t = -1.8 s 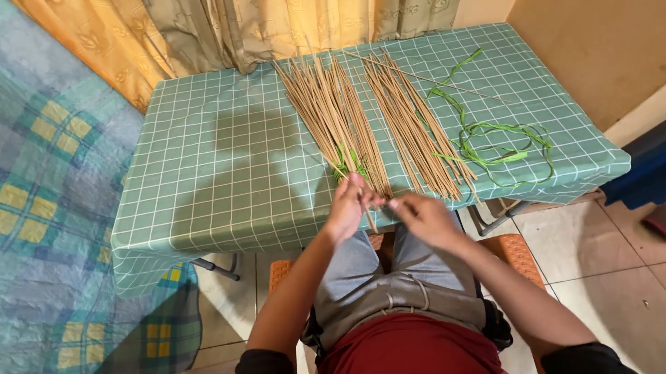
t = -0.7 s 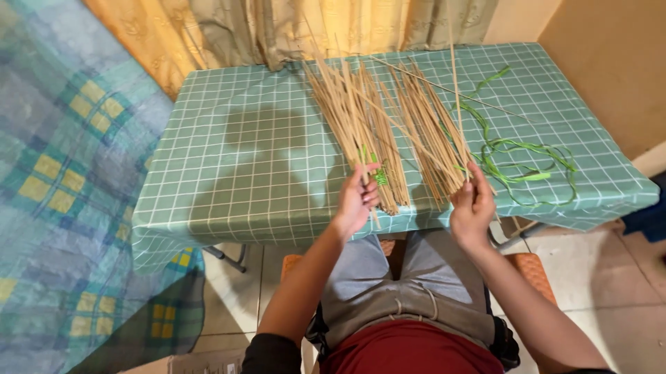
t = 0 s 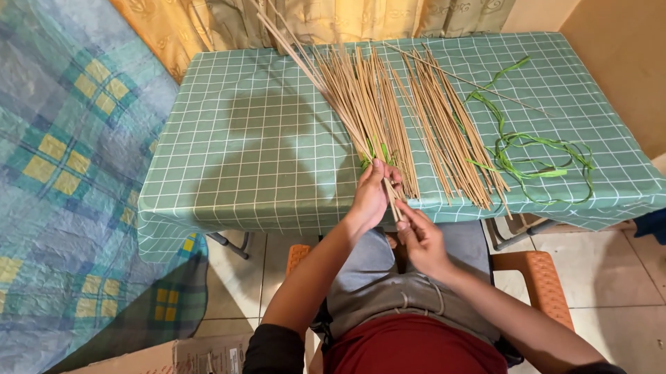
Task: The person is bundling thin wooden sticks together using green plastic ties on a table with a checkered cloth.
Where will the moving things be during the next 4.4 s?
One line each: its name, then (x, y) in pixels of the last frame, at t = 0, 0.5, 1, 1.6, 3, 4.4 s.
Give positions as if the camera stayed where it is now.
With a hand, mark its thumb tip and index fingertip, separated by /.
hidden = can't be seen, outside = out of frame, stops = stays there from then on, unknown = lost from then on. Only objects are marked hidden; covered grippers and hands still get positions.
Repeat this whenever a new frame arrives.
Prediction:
bunch of thin wooden sticks: (343, 112) (346, 116) (371, 130) (371, 122) (367, 120) (360, 116)
left hand: (374, 158)/(389, 175) (363, 156)/(383, 163) (386, 169)/(398, 181) (399, 176)/(408, 189) (370, 158)/(385, 154) (373, 161)/(382, 168)
right hand: (403, 225)/(400, 202) (396, 239)/(395, 209) (405, 227)/(416, 208) (408, 214)/(406, 228) (410, 195)/(425, 186) (398, 213)/(395, 219)

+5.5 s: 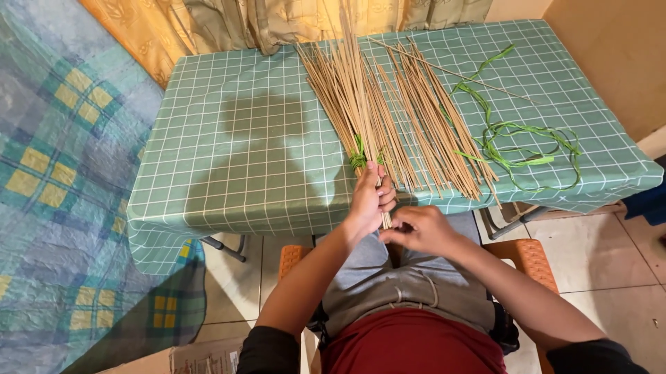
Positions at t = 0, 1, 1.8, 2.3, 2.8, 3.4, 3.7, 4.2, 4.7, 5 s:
bunch of thin wooden sticks: (359, 116) (364, 100) (355, 107) (353, 110) (361, 113) (354, 115) (359, 117) (337, 108) stops
left hand: (366, 161)/(381, 174) (357, 156)/(380, 166) (354, 155)/(376, 163) (363, 154)/(379, 160) (373, 161)/(384, 172) (357, 157)/(376, 171) (363, 168)/(385, 182) (348, 161)/(372, 174) stops
right hand: (383, 238)/(396, 229) (434, 185)/(433, 162) (460, 164)/(451, 162) (405, 204)/(398, 199) (386, 220)/(379, 216) (383, 238)/(390, 230) (386, 238)/(394, 226) (413, 190)/(427, 175) (423, 183)/(430, 178) (434, 186)/(440, 188)

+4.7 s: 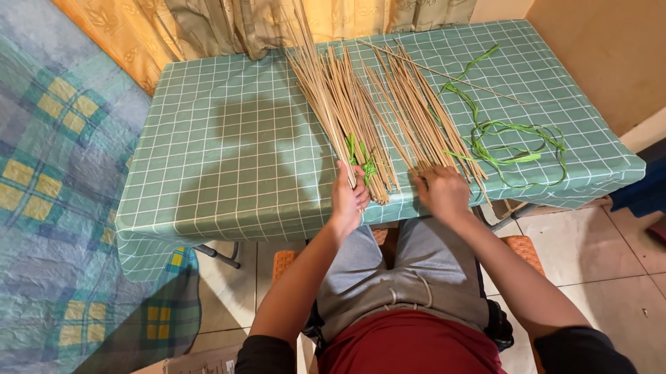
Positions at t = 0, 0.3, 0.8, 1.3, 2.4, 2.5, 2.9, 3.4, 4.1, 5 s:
bunch of thin wooden sticks: (323, 109) (326, 107) (326, 107) (324, 110) (332, 108) (339, 109) (355, 107) (324, 104) (331, 105) (337, 92)
left hand: (337, 161)/(362, 174) (337, 162)/(362, 174) (336, 161)/(361, 175) (334, 161)/(358, 173) (346, 156)/(368, 168) (334, 157)/(367, 170) (360, 162)/(380, 182) (335, 154)/(354, 173) (339, 155)/(356, 176) (351, 133)/(377, 147)
right hand: (415, 183)/(421, 178) (425, 186)/(432, 188) (436, 173)/(430, 178) (421, 181)/(418, 184) (379, 228)/(385, 221) (382, 227)/(391, 219) (382, 223)/(397, 219) (396, 189)/(405, 175) (413, 178)/(417, 173) (426, 172)/(421, 172)

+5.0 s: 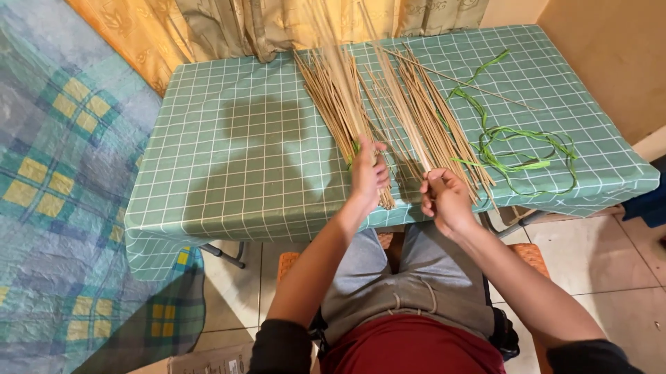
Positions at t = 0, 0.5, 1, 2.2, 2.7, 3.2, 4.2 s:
bunch of thin wooden sticks: (346, 93) (368, 88) (357, 105) (347, 104) (367, 107) (353, 113) (359, 112)
left hand: (359, 135)/(384, 149) (387, 130)/(401, 154) (360, 150)/(384, 175) (349, 155)/(371, 176) (390, 160)/(391, 178) (371, 158)/(380, 173) (368, 160)/(381, 175)
right hand: (433, 175)/(428, 175) (403, 199)/(401, 197) (396, 216)/(402, 209) (444, 172)/(455, 147) (392, 214)/(396, 191) (381, 232)/(392, 207) (391, 219)/(400, 217)

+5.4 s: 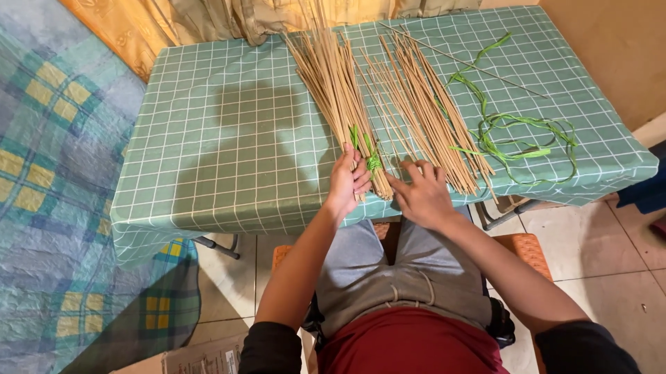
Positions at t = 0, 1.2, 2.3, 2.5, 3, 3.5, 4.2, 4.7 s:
bunch of thin wooden sticks: (333, 96) (333, 96) (353, 91) (350, 94) (347, 93) (355, 94) (357, 96) (360, 90)
left hand: (345, 145)/(357, 159) (346, 144)/(358, 159) (379, 156)/(382, 160) (373, 152)/(383, 166) (355, 146)/(371, 165) (353, 149)/(373, 169) stops
right hand: (396, 189)/(388, 178) (419, 178)/(424, 150) (378, 214)/(396, 200) (382, 215)/(393, 198) (400, 190)/(396, 178) (400, 183)/(398, 176) (422, 172)/(415, 158) (425, 181)/(429, 153)

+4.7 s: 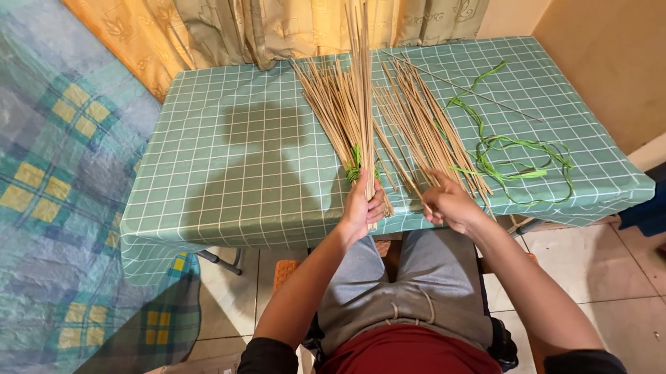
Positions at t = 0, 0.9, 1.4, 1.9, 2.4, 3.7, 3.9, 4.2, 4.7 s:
bunch of thin wooden sticks: (363, 112) (362, 123) (343, 120) (358, 120) (352, 117) (347, 117) (347, 117) (347, 116) (368, 119)
left hand: (360, 168)/(377, 189) (388, 187)/(380, 196) (363, 174)/(377, 199) (359, 174)/(383, 193) (345, 171)/(376, 188) (341, 168)/(369, 186) (351, 166)/(369, 186) (353, 168)/(369, 187) (391, 178)/(387, 190)
right hand: (426, 198)/(429, 172) (394, 234)/(388, 223) (380, 251)/(380, 232) (389, 239)/(402, 231) (411, 207)/(388, 191) (420, 193)/(431, 203) (413, 198)/(410, 182) (401, 212)/(396, 208) (378, 236)/(380, 232)

